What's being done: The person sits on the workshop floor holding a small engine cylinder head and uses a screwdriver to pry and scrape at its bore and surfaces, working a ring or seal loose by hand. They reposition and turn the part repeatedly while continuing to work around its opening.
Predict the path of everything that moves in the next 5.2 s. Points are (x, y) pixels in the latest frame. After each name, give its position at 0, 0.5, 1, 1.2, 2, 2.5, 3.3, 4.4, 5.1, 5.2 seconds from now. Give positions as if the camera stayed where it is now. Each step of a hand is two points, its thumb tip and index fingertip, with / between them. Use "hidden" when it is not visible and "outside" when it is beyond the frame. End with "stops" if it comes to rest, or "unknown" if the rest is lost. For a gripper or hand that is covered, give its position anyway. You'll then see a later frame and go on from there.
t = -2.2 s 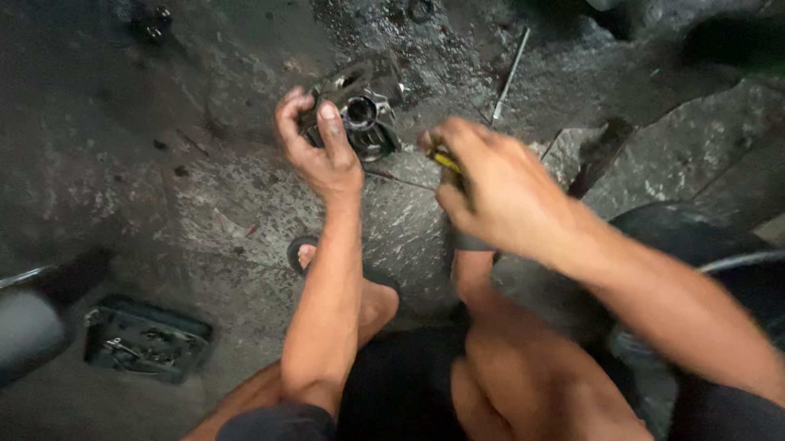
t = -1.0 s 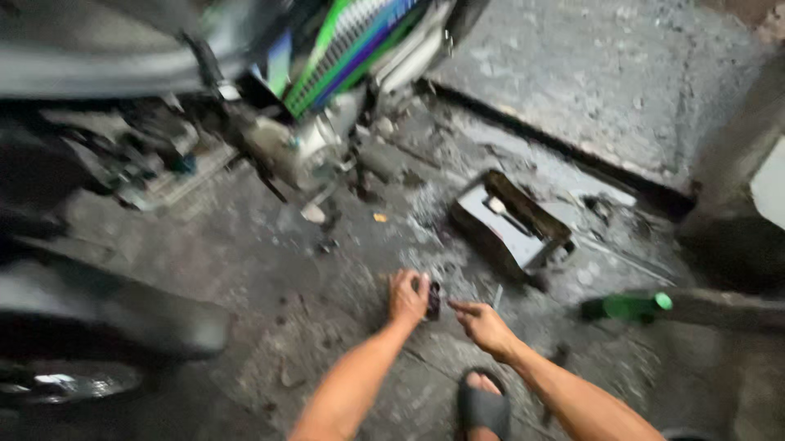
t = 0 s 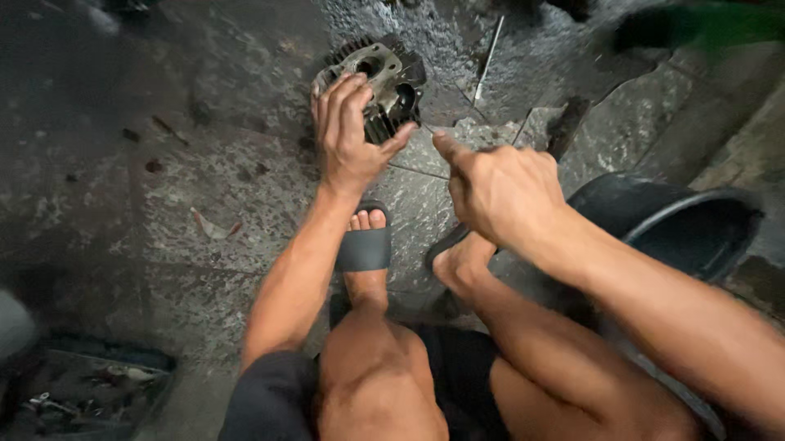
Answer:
finned metal cylinder head: (378, 86) (371, 94) (376, 97) (376, 92) (373, 80) (375, 84) (383, 86) (369, 105) stops
yellow-handled screwdriver: (439, 135) (430, 143) (431, 147) (426, 144) (412, 125) (401, 128) (438, 117) (451, 139) (435, 122) (451, 132)
left hand: (410, 122)/(365, 86) (408, 138)/(359, 96) (408, 141)/(369, 88) (402, 131)/(362, 83) (390, 110)/(355, 61) (393, 106)/(366, 48) (404, 110)/(374, 47) (400, 152)/(367, 91) stops
right hand: (462, 172)/(442, 134) (449, 202)/(436, 149) (449, 179)/(432, 148) (439, 168)/(429, 130) (421, 154)/(414, 119) (412, 162)/(406, 121) (437, 139)/(441, 98) (491, 180)/(448, 128) (475, 154)/(432, 118) (479, 158)/(433, 115)

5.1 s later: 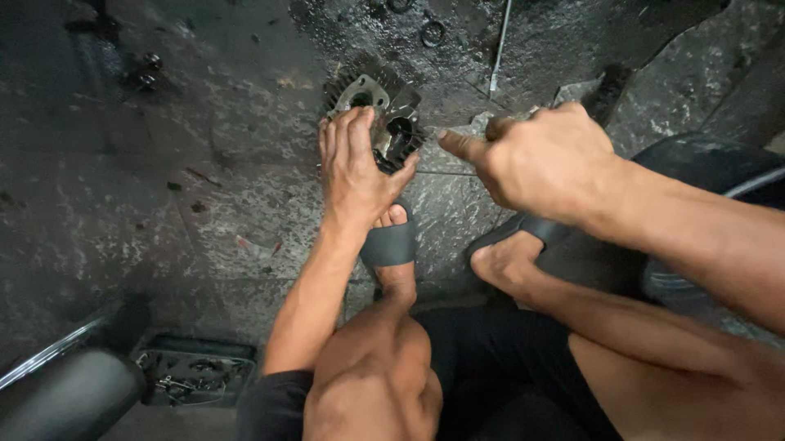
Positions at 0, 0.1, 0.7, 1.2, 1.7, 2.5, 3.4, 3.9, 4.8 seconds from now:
yellow-handled screwdriver: (442, 140) (459, 148) (444, 152) (447, 162) (442, 157) (504, 142) (462, 144) (444, 135) hidden
left hand: (410, 157)/(371, 109) (412, 158)/(372, 109) (411, 160)/(370, 111) (412, 166)/(367, 121) (409, 162)/(369, 118) (395, 181)/(357, 124) (404, 174)/(366, 127) (403, 171)/(365, 125) (397, 168)/(359, 124)
right hand: (487, 170)/(438, 134) (491, 173)/(439, 132) (480, 175)/(457, 152) (493, 217)/(460, 156) (478, 198)/(449, 146) (508, 156)/(509, 123) (601, 118)/(543, 163) (549, 111)/(505, 156) (512, 137)/(495, 164)

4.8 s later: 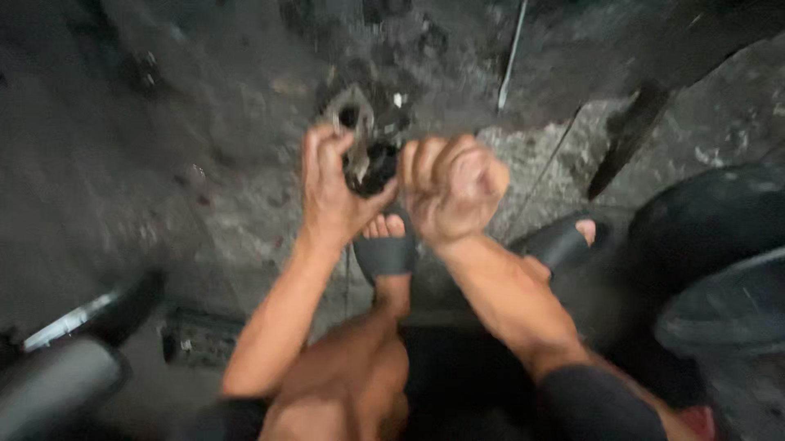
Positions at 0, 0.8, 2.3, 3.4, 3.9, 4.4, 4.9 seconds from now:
yellow-handled screwdriver: hidden (485, 146) (417, 173) (437, 159) (500, 167) (502, 155) (474, 176)
left hand: (394, 180)/(350, 135) (402, 175)/(354, 132) (401, 171)/(354, 132) (394, 172)/(344, 141) (400, 176)/(350, 144) (417, 185)/(356, 140) (405, 181)/(351, 144)
right hand: (492, 174)/(481, 196) (584, 131)/(523, 146) (453, 229)/(441, 228) (551, 159)/(503, 190) (645, 150)/(581, 189) (656, 144)/(579, 170) (602, 195)/(521, 188)

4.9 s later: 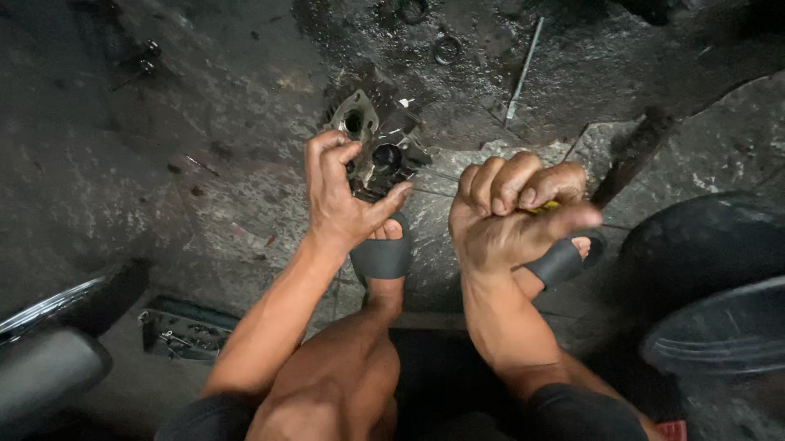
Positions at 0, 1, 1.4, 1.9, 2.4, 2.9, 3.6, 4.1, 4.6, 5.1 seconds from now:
yellow-handled screwdriver: (481, 190) (431, 184) (421, 198) (422, 194) (419, 193) hidden hidden hidden hidden (417, 162)
left hand: (407, 187)/(355, 146) (398, 177)/(351, 140) (413, 173)/(367, 136) (413, 165)/(364, 135) (410, 172)/(360, 144) (402, 173)/(344, 149) (401, 182)/(344, 153) (402, 182)/(346, 153) (408, 185)/(352, 154) (412, 179)/(353, 149)
right hand: (608, 220)/(527, 206) (497, 240)/(454, 226) (458, 285)/(426, 256) (480, 268)/(451, 256) (477, 271)/(447, 258) (457, 273)/(431, 262) (442, 256)/(428, 248) (470, 255)/(438, 249) (493, 260)/(451, 260) (489, 198)/(466, 216)

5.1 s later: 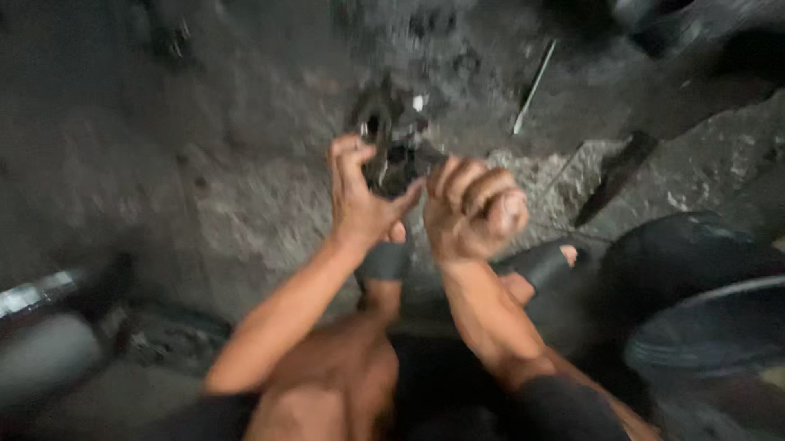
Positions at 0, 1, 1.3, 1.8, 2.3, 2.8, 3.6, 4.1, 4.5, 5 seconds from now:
yellow-handled screwdriver: (439, 162) (447, 161) (452, 162) (447, 164) (443, 166) (439, 168) hidden hidden hidden (443, 192)
left hand: (420, 183)/(369, 150) (408, 177)/(363, 149) (405, 178)/(357, 148) (395, 188)/(351, 160) (391, 192)/(349, 157) (401, 178)/(359, 148) (389, 182)/(343, 152) (388, 181)/(341, 152) (391, 183)/(345, 152) (394, 178)/(347, 149)
right hand: (507, 196)/(480, 215) (527, 167)/(494, 192) (540, 174)/(507, 202) (506, 192)/(482, 213) (496, 181)/(458, 198) (521, 185)/(483, 208) (493, 206)/(466, 222) (496, 218)/(463, 231) (514, 244)/(475, 251) (524, 233)/(486, 242)

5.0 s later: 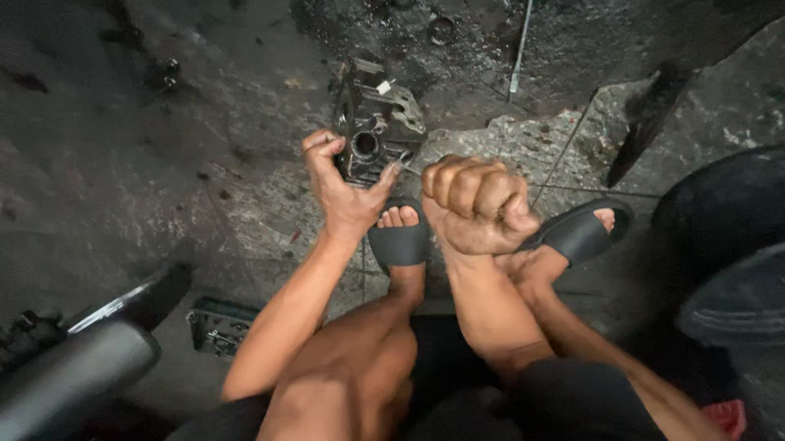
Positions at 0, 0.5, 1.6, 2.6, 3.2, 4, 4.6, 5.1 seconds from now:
finned metal cylinder head: (377, 126) (375, 119) (371, 117) (376, 121) (376, 115) (344, 107) (340, 98) (366, 136)
yellow-handled screwdriver: (423, 175) (420, 187) hidden hidden (400, 154) (475, 124) (505, 124) (474, 170)
left hand: (395, 164)/(339, 143) (388, 154)/(333, 136) (387, 157)/(329, 139) (397, 161)/(339, 140) (391, 149)/(332, 132) (372, 146)/(327, 78) (395, 122)/(263, 95) (396, 170)/(311, 89)
right hand: (511, 207)/(480, 220) (492, 228)/(464, 236) (498, 208)/(463, 218) (500, 201)/(467, 207) (488, 205)/(455, 214) (635, 146)/(565, 171) (677, 151)/(601, 174) (609, 215)/(551, 226)

